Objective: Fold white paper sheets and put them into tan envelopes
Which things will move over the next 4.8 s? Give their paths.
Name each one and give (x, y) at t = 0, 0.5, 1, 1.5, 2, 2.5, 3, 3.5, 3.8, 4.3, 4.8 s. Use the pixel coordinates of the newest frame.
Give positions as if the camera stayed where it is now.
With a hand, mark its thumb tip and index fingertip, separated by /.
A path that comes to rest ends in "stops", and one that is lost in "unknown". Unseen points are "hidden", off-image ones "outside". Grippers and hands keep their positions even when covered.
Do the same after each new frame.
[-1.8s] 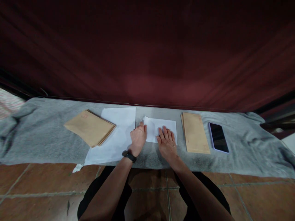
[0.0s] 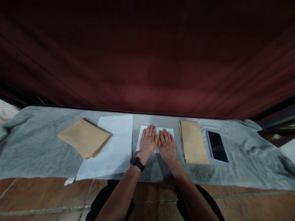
left hand: (157, 136)/(155, 128) (149, 137)/(146, 128) (154, 152)/(154, 140) (150, 150)/(146, 138) (156, 141)/(157, 132) (151, 138)/(149, 129) (154, 144)/(153, 133) (154, 153)/(149, 140) (149, 151)/(146, 139) (157, 141)/(158, 132) (153, 135)/(150, 127)
right hand: (160, 140)/(161, 132) (166, 140)/(171, 132) (155, 155)/(159, 142) (164, 153)/(171, 141) (158, 141)/(160, 133) (163, 141)/(168, 132) (162, 147)/(164, 136) (159, 156)/(166, 143) (164, 156)/(171, 143) (162, 144)/(161, 134) (160, 138)/(165, 131)

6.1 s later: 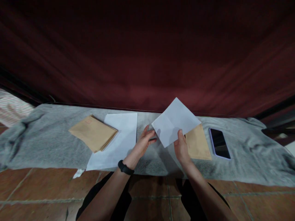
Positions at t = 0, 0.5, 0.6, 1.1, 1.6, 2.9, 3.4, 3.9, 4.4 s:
folded white paper sheet: (176, 122) (161, 137) (162, 139) (162, 144) stops
left hand: (154, 131)/(151, 126) (149, 141)/(145, 126) unknown
right hand: (181, 131)/(173, 126) (181, 139)/(180, 135) (180, 140)/(181, 134) (162, 149)/(162, 138) (163, 148)/(163, 138) (168, 152)/(172, 141) (163, 161)/(164, 147) (166, 164)/(170, 149) (170, 161)/(174, 147)

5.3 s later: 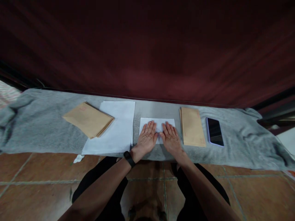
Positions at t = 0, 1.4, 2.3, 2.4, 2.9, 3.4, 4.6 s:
left hand: (156, 134)/(156, 124) (152, 128)/(151, 118) (157, 136)/(158, 124) (155, 140)/(158, 128) (151, 142)/(150, 130) stops
right hand: (161, 134)/(163, 125) (161, 128)/(166, 120) (160, 134)/(164, 123) (157, 139)/(161, 127) (161, 145)/(168, 132) (162, 145)/(169, 134) (163, 146)/(170, 134)

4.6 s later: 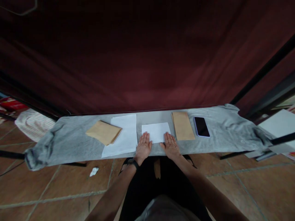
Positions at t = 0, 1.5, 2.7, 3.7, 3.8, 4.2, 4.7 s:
folded white paper sheet: (156, 133) (156, 132) (155, 133) (156, 132) (156, 133) (156, 132) (157, 123)
left hand: (150, 142)/(149, 134) (154, 143)/(151, 135) (151, 135)/(147, 128) unknown
right hand: (161, 143)/(165, 133) (160, 142)/(163, 133) (160, 128)/(164, 122) (162, 143)/(166, 134) (162, 143)/(166, 133) (161, 144)/(164, 134) (165, 128)/(159, 125)

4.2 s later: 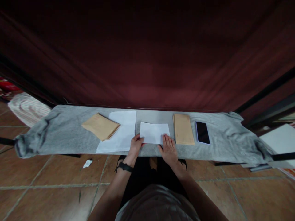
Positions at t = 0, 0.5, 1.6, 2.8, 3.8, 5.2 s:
folded white paper sheet: (155, 133) (158, 124) (154, 134) stops
left hand: (145, 137)/(144, 137) (148, 135)/(147, 134) (140, 141)/(141, 131) (152, 133)/(150, 126) (154, 148)/(154, 139) (163, 138)/(159, 130)
right hand: (159, 146)/(163, 136) (166, 131)/(160, 127) (158, 145)/(158, 137) (156, 133)/(159, 126) (156, 143)/(157, 135) (164, 151)/(165, 142)

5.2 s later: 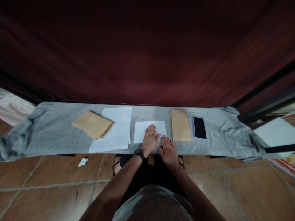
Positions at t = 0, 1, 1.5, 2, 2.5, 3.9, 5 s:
left hand: (159, 135)/(156, 126) (152, 147)/(153, 138) (154, 151)/(154, 140) (154, 155)/(154, 144) (152, 157)/(150, 144) (147, 133)/(143, 126) (149, 141)/(145, 132)
right hand: (161, 148)/(162, 139) (152, 143)/(151, 135) (150, 131)/(150, 125) (152, 138)/(153, 130) (158, 148)/(159, 137) (154, 136)/(156, 128) (155, 137)/(156, 128)

